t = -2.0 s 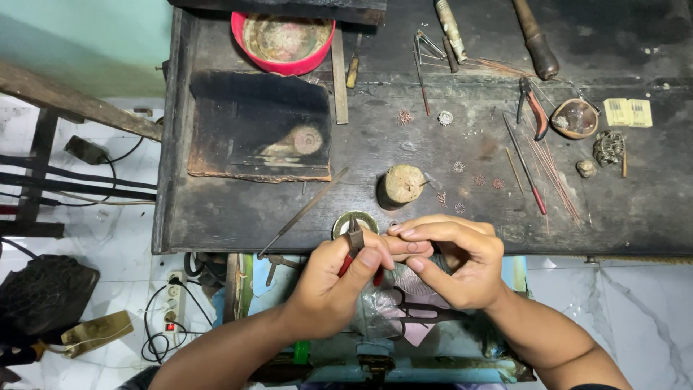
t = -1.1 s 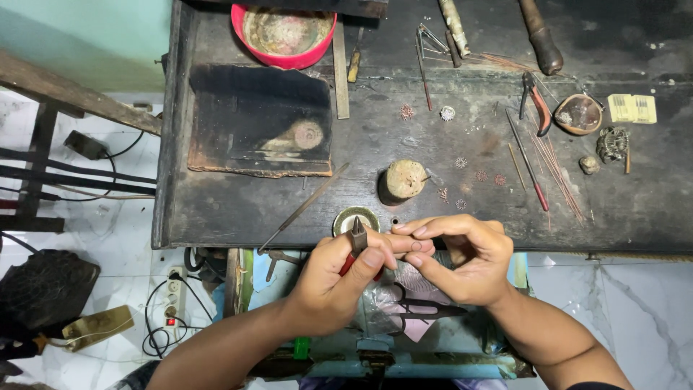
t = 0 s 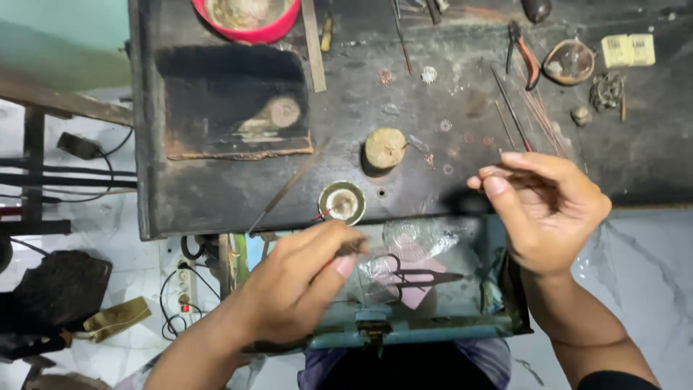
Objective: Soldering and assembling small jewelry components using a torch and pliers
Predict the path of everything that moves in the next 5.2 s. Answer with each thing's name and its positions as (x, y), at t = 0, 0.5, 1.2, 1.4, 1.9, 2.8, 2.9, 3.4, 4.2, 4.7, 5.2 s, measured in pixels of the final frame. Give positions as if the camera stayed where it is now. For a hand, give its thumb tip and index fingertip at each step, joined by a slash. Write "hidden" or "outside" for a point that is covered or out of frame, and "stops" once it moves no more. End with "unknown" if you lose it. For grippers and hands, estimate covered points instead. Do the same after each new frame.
small wire ring: (489, 175) (440, 223) (442, 215) (442, 210) (445, 212) (451, 211) (451, 210) (449, 207) (447, 212) (449, 216) (448, 219)
small round green bowl: (341, 203) (341, 203) (341, 203) (341, 203) (341, 203) (343, 204) (338, 199) (337, 189) stops
left hand: (346, 264)/(366, 248) (349, 250)/(336, 240) (333, 300)/(340, 294) (335, 299)/(339, 296) (364, 305)/(356, 296) (347, 229)/(329, 187) (342, 222)/(325, 183) (369, 242)/(371, 223) (412, 280)/(431, 262) stops
right hand: (493, 181)/(513, 161) (443, 228)/(454, 209) (443, 229)/(456, 211) (443, 226)/(458, 203) (444, 225)/(456, 205) (450, 224)/(467, 201) (451, 223)/(467, 197) (447, 220)/(458, 195) (445, 226)/(456, 202) (445, 230)/(462, 211) (445, 232)/(462, 213)

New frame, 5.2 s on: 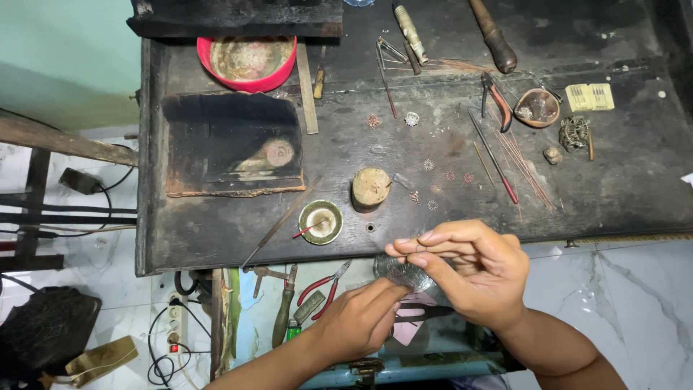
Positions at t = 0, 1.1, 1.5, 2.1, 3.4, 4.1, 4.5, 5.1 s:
red-handled pliers: (325, 287) (325, 287) (325, 287) (325, 287) (350, 278) (386, 279) (385, 286) (383, 286)
small wire ring: (420, 248) (417, 261) (417, 262) (415, 262) (413, 257) (411, 265) (410, 274) (409, 274)
left hand: (395, 308)/(410, 291) (393, 308)/(409, 289) (394, 308)/(409, 290) (386, 353)/(396, 337) (368, 289)/(383, 274) (394, 289)/(403, 278) (391, 294)/(397, 298) (390, 295)/(397, 298)
right hand: (418, 261)/(431, 242) (418, 272)/(429, 249) (420, 272)/(434, 245) (417, 272)/(429, 247) (413, 268)/(426, 250) (411, 278)/(426, 261) stops

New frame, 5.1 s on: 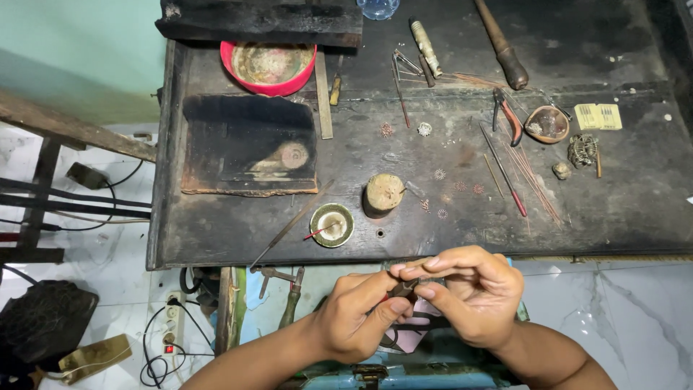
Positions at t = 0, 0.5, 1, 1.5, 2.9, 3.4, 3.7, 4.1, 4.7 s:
right hand: (422, 292)/(436, 268) (421, 289)/(431, 275) stops

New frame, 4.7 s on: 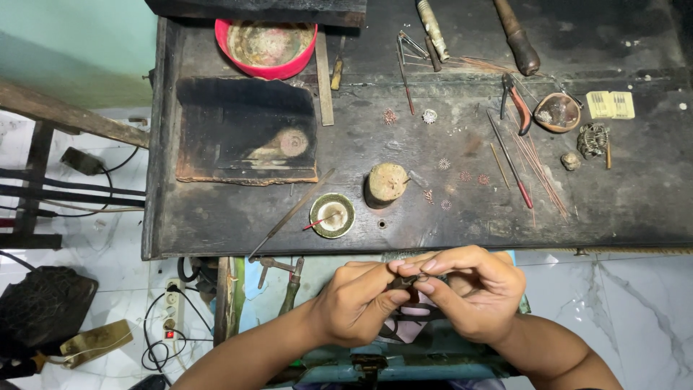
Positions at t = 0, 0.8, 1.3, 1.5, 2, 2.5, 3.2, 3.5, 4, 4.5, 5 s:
left hand: (404, 293)/(404, 294) (405, 288)/(407, 275) (400, 276)/(407, 267) (402, 276)/(408, 268) (403, 289)/(415, 280) (403, 290)/(401, 293) (403, 292)/(402, 302) (403, 292)/(399, 305) (403, 290)/(400, 303) stops
right hand: (420, 287)/(432, 272) (417, 290)/(430, 275) (411, 290)/(422, 277) (411, 290)/(423, 276) (416, 281)/(424, 268) (419, 278)/(422, 266) (420, 273)/(423, 262) stops

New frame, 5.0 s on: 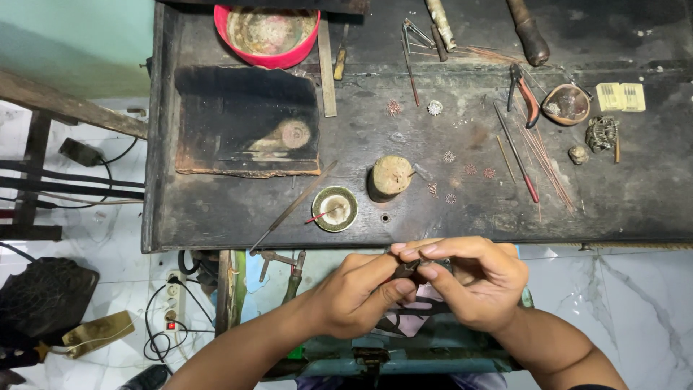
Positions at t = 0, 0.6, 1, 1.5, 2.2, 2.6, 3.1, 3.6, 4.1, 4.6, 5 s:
red-handled pliers: (401, 272) (361, 260) (360, 258) (360, 260) (362, 264) (363, 266) (362, 268) (364, 270) (363, 276) (361, 272) (368, 275)
small wire ring: (422, 262) (414, 249) (413, 250) (415, 249) (417, 253) (418, 256) (418, 256) (419, 258) (421, 261) stops
left hand: (407, 286)/(406, 296) (367, 271)/(385, 285) (364, 269)/(382, 281) (366, 273)/(379, 291) (371, 277)/(382, 294) (370, 279)/(384, 293) (371, 281)/(384, 292) (373, 284)/(383, 296) (372, 290)/(382, 303) (369, 286)/(382, 299) (382, 290)/(389, 299)
right hand: (424, 271)/(431, 255) (412, 263)/(429, 242) (411, 261)/(412, 241) (413, 265)/(419, 241) (412, 267)/(425, 244) (414, 269)/(424, 251) (413, 270)/(426, 248) (414, 270)/(425, 252) (415, 274)/(427, 259) (416, 274)/(429, 251) (421, 277)/(427, 261)

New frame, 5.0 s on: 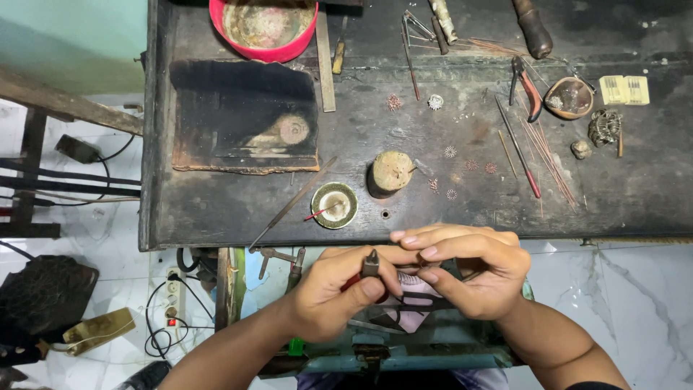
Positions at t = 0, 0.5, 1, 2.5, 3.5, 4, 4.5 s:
red-handled pliers: (368, 274) (404, 277) (402, 275) (397, 286) (398, 287) (396, 283) (394, 280)
small wire ring: (423, 261) (429, 272) (424, 269) (410, 286) (412, 287) (413, 278) (410, 276)
left hand: (382, 289)/(390, 298) (408, 286)/(420, 275) (409, 282)/(419, 270) (419, 283)/(407, 273) (416, 281)/(409, 276) (409, 283)/(415, 277) (409, 289)/(418, 288)
right hand: (421, 275)/(428, 259) (426, 283)/(436, 264) (418, 281)/(429, 264) (403, 295)/(409, 280) (406, 297)/(414, 284) (412, 286)/(413, 275) (405, 285)/(415, 268)

